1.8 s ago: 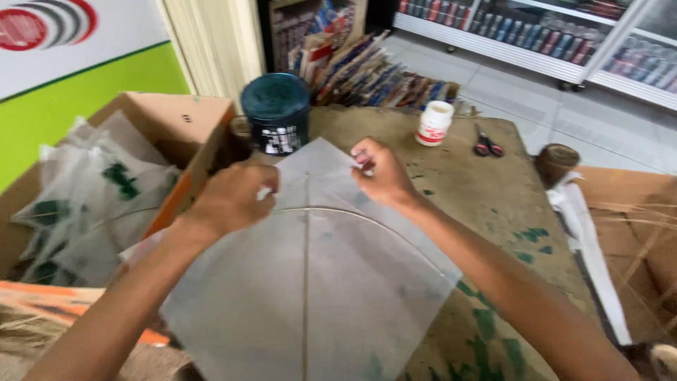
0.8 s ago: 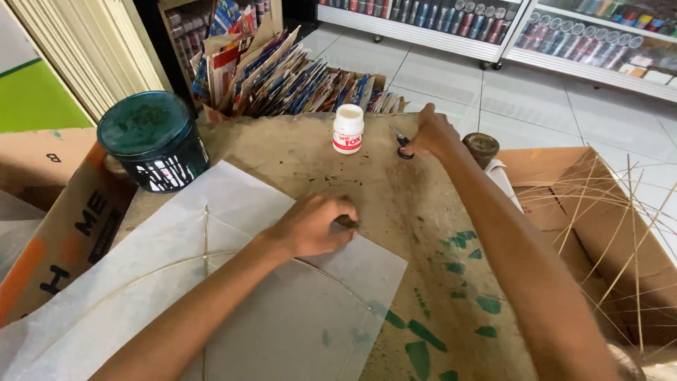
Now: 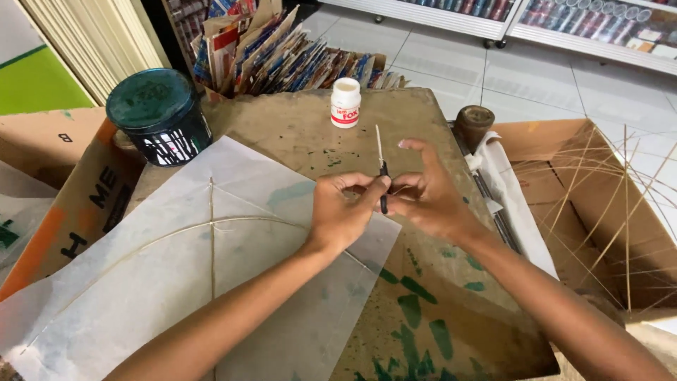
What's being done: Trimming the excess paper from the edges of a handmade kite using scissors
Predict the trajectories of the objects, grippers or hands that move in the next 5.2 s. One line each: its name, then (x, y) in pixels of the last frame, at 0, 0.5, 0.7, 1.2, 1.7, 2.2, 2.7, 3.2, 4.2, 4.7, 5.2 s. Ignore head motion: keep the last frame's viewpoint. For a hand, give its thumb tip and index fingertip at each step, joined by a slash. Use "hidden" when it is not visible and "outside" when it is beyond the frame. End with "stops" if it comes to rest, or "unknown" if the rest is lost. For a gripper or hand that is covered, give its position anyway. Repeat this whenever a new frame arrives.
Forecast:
black-handled scissors: (383, 173) (430, 199) (433, 182) (430, 178) (437, 177) (437, 175) (435, 176) (433, 179) (411, 196) (396, 203) (410, 213)
left hand: (393, 183)/(393, 185) (361, 208)/(376, 199) (374, 217)/(391, 205) (384, 237)/(395, 224) (381, 235)/(395, 225) (381, 243)/(396, 228) (382, 236)/(386, 231) (381, 238)/(396, 225) (373, 218)/(382, 215) (361, 209)/(372, 209) (371, 209)/(379, 205)
right hand: (381, 206)/(403, 144) (429, 225)/(425, 183) (425, 202)/(431, 172) (422, 192)/(429, 172) (430, 190)/(430, 174) (431, 190)/(430, 170) (428, 191)/(429, 172) (429, 196)/(425, 177) (404, 224)/(426, 180) (395, 229)/(417, 181) (408, 236)/(421, 190)

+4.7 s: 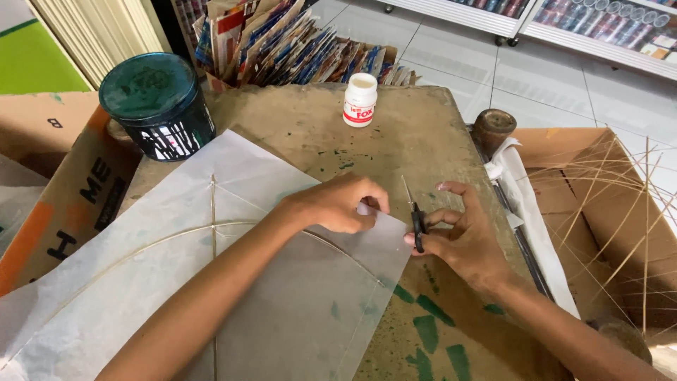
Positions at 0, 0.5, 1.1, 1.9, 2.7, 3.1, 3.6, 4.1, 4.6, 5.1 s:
black-handled scissors: (416, 215) (432, 227) (464, 314) (444, 309) (439, 301) (440, 299) (439, 300) (433, 300) stops
left hand: (376, 217)/(386, 218) (386, 219)/(394, 213) (394, 222)/(389, 225) (398, 225)/(395, 225) (399, 224)/(396, 224) (398, 225)/(398, 227) stops
right hand: (411, 241)/(435, 189) (426, 250)/(440, 199) (465, 331)/(454, 281) (444, 324)/(437, 275) (438, 317)/(433, 270) (441, 318)/(431, 271) (440, 319)/(437, 270) (440, 321)/(435, 271) (437, 313)/(437, 268) (436, 320)/(436, 271)

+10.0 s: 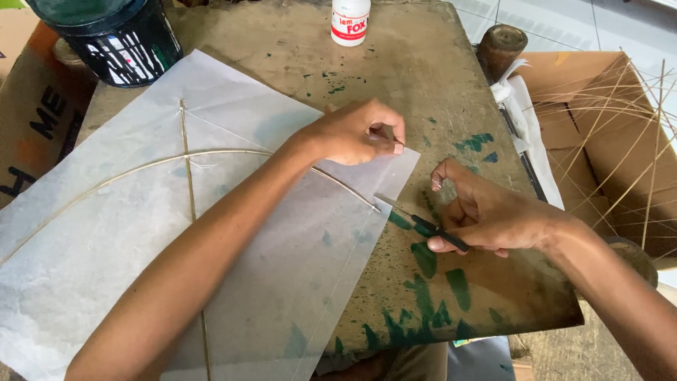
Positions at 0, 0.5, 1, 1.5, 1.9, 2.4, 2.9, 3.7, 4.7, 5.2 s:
black-handled scissors: (424, 223) (423, 221) (418, 221) (413, 217) (413, 217) (414, 217) (413, 217) (411, 215) (408, 213) (403, 211)
left hand: (400, 151)/(395, 156) (400, 151)/(395, 156) (401, 150)/(397, 155) (402, 150)/(403, 146) stops
right hand: (431, 247)/(432, 203) (428, 242)/(430, 198) (420, 241)/(427, 197) (413, 240)/(417, 190) (416, 242)/(420, 193) (416, 242)/(419, 194) (418, 242)/(417, 193) (414, 240)/(417, 191) (410, 242)/(416, 191) (407, 237)/(414, 185)

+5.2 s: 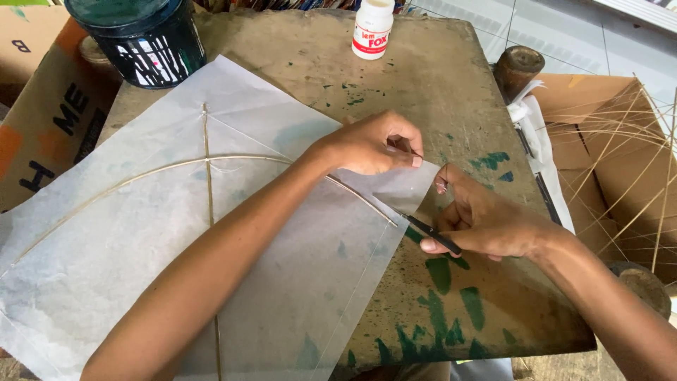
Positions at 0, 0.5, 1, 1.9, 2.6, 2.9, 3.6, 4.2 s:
black-handled scissors: (420, 225) (419, 224) (416, 223) (414, 222) (411, 220) stops
left hand: (422, 164)/(421, 159) (423, 163)/(422, 160) (422, 163)/(421, 160) (423, 163)/(421, 158) (426, 163)/(422, 160) (426, 164)/(422, 159) (425, 163)/(423, 156) (361, 140)/(374, 142)
right hand: (424, 251)/(431, 200) (421, 248)/(429, 199) (420, 249)/(426, 195) (419, 248)/(418, 178) (414, 247)/(414, 182) (412, 249)/(413, 181) (408, 245)/(412, 183) (409, 244)/(413, 178)

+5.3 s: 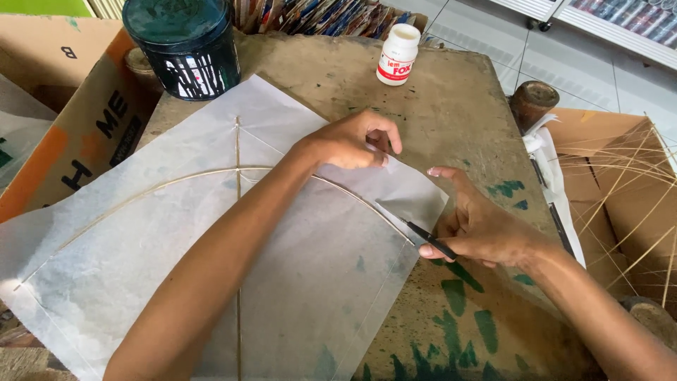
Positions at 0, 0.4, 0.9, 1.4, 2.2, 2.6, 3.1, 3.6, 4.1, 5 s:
black-handled scissors: (420, 232) (418, 232) (416, 229) (413, 226) (409, 224) (408, 223) (404, 218) (401, 216) (398, 213) (392, 209)
right hand: (421, 257)/(428, 180) (422, 257)/(425, 182) (416, 255)/(418, 181) (415, 254)/(416, 182) (410, 248)/(414, 173) (409, 249)/(412, 174) (407, 245)/(409, 170) (403, 243)/(402, 168) (398, 239)/(400, 166) (393, 235)/(394, 165)

